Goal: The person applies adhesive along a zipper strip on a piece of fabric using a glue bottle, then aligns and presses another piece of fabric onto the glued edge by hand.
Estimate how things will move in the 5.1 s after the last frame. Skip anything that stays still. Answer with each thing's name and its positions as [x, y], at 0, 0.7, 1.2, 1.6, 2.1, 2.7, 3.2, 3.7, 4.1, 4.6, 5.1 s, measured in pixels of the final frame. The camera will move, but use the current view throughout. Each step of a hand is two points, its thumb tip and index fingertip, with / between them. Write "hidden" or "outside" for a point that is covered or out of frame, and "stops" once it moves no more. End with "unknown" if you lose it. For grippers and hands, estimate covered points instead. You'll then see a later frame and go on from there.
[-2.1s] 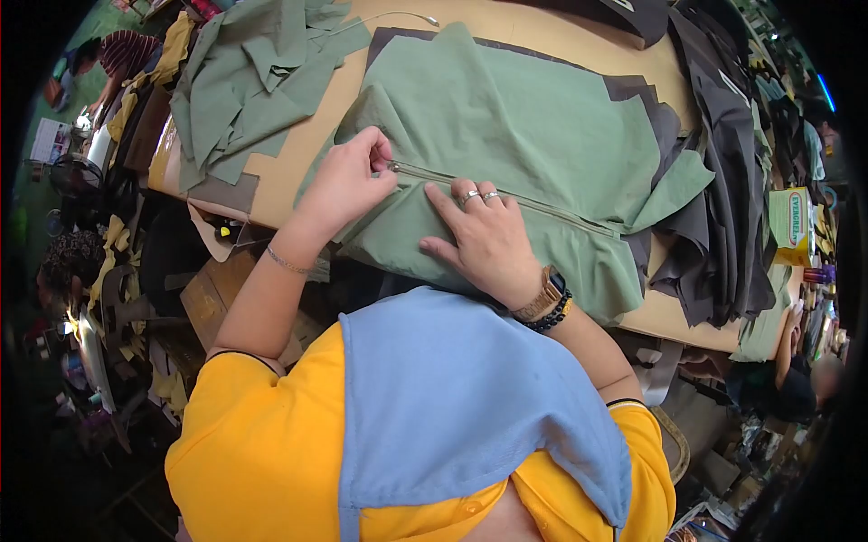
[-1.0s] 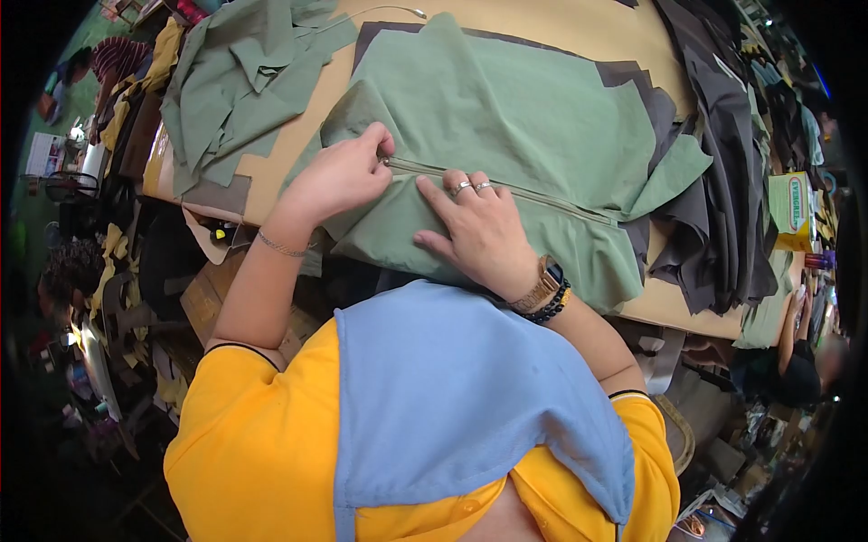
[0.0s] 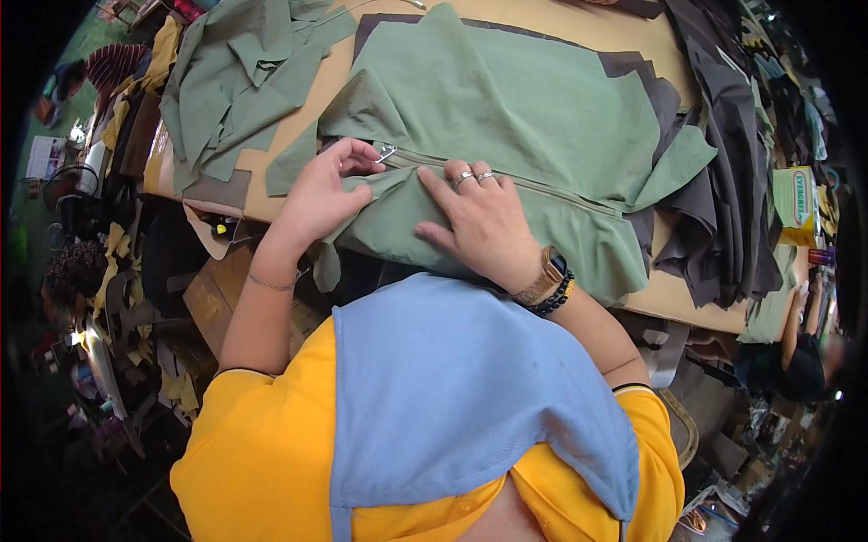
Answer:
left hand: [371, 188]/[373, 159] [367, 155]/[366, 145] [389, 130]/[386, 120] [394, 172]/[384, 168] [389, 162]/[378, 160] [383, 162]/[372, 157] [384, 161]/[374, 157] [364, 156]/[357, 153] [369, 153]/[371, 145] [368, 156]/[370, 146] [473, 180]/[467, 157]
right hand: [423, 228]/[428, 171] [423, 228]/[428, 171] [423, 229]/[428, 172] [423, 227]/[429, 172] [424, 227]/[430, 172] [424, 227]/[430, 173] [410, 225]/[419, 169] [393, 220]/[402, 164] [389, 221]/[396, 157] [506, 246]/[539, 178] [579, 237]/[617, 190]

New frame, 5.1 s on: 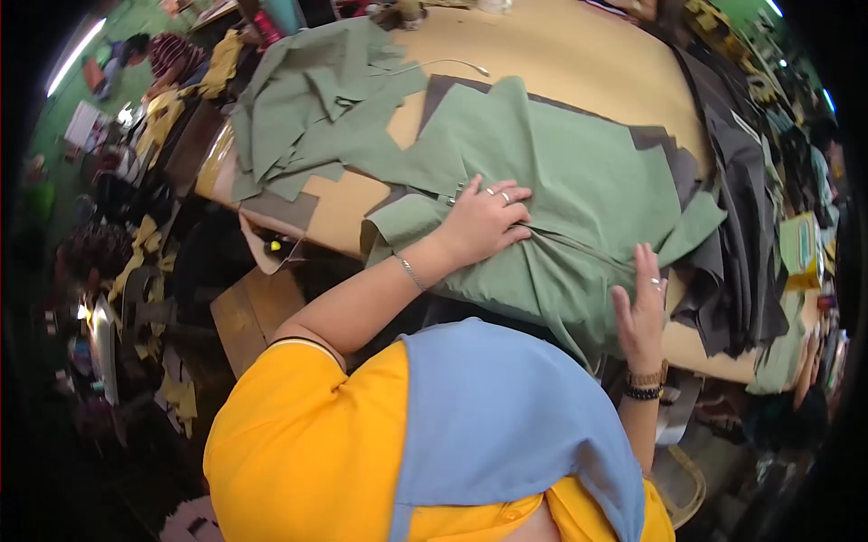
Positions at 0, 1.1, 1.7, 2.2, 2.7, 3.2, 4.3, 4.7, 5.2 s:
green zippered panel with gray lining: [549, 217] [277, 329] hidden hidden hidden hidden hidden hidden hidden
dark gray fabric panel with olive zipper: [722, 251] [726, 236] [688, 243] [590, 229] [568, 195] [577, 242] [543, 169] stops
left hand: [525, 235]/[521, 214] [244, 347]/[231, 342] [453, 161]/[468, 151] [551, 156]/[542, 122] [513, 115]/[509, 108] [544, 176]/[581, 163] [450, 447]/[438, 432] outside/[375, 530] unknown
right hand: [610, 287]/[642, 248] [675, 254]/[694, 230] [594, 227]/[600, 228] [682, 180]/[685, 168] [713, 239]/[715, 245] [650, 200]/[652, 188] [581, 284]/[592, 246] [576, 282]/[583, 256] [579, 274]/[585, 255]

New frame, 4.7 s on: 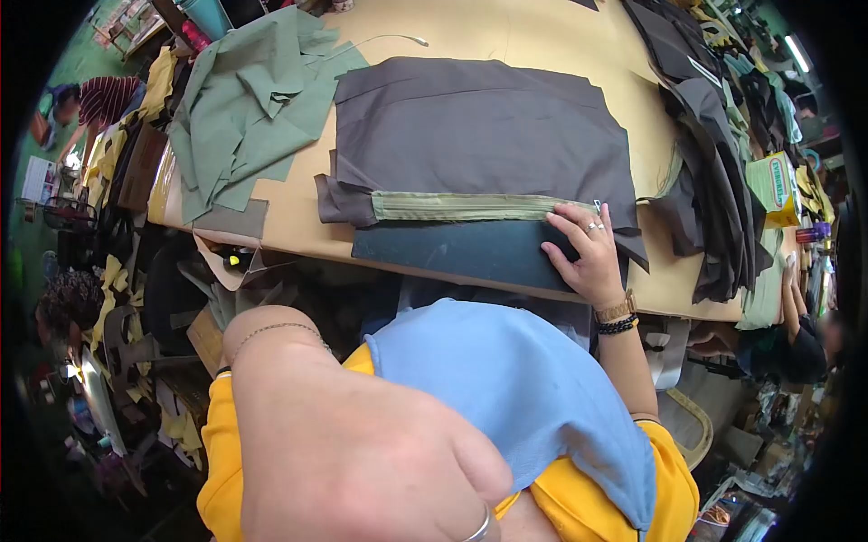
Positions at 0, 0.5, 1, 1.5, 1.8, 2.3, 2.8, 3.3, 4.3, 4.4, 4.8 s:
green cut fabric piece: hidden hidden hidden [258, 93] [261, 90] [307, 110] [320, 110] [307, 90] [498, 172] [500, 183] [486, 210]
right hand: [548, 246]/[551, 217] [549, 237]/[552, 216] [545, 233]/[557, 203] [543, 237]/[563, 196] [534, 250]/[549, 205] [536, 245]/[547, 207] [538, 239]/[553, 201] [538, 237]/[555, 200] [499, 206]/[518, 152] [507, 200]/[515, 163] [555, 229]/[557, 214]

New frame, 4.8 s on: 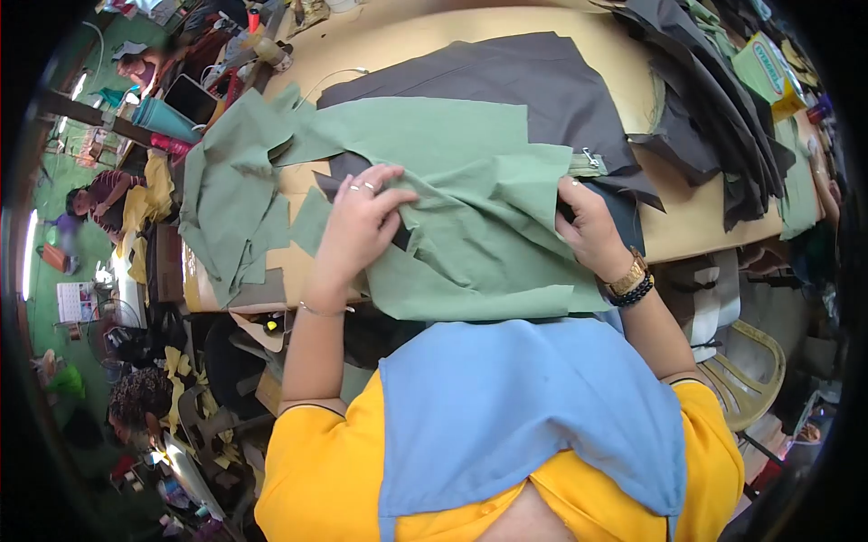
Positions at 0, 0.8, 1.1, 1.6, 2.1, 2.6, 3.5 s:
green cut fabric piece: [461, 217] [435, 286] [446, 285] [460, 277] [602, 196] [645, 143] [544, 184]
left hand: [389, 210]/[406, 195] [427, 274]/[430, 260] [435, 257]/[428, 243] [474, 222]/[467, 198] [432, 197]/[414, 165] [542, 237]/[536, 178] [470, 194]/[473, 183]
right hand: [544, 208]/[540, 192] [451, 308]/[424, 241] [514, 237]/[503, 224] [501, 246]/[502, 235] [694, 167]/[706, 142] [564, 177]/[565, 178] [589, 179]/[592, 159]

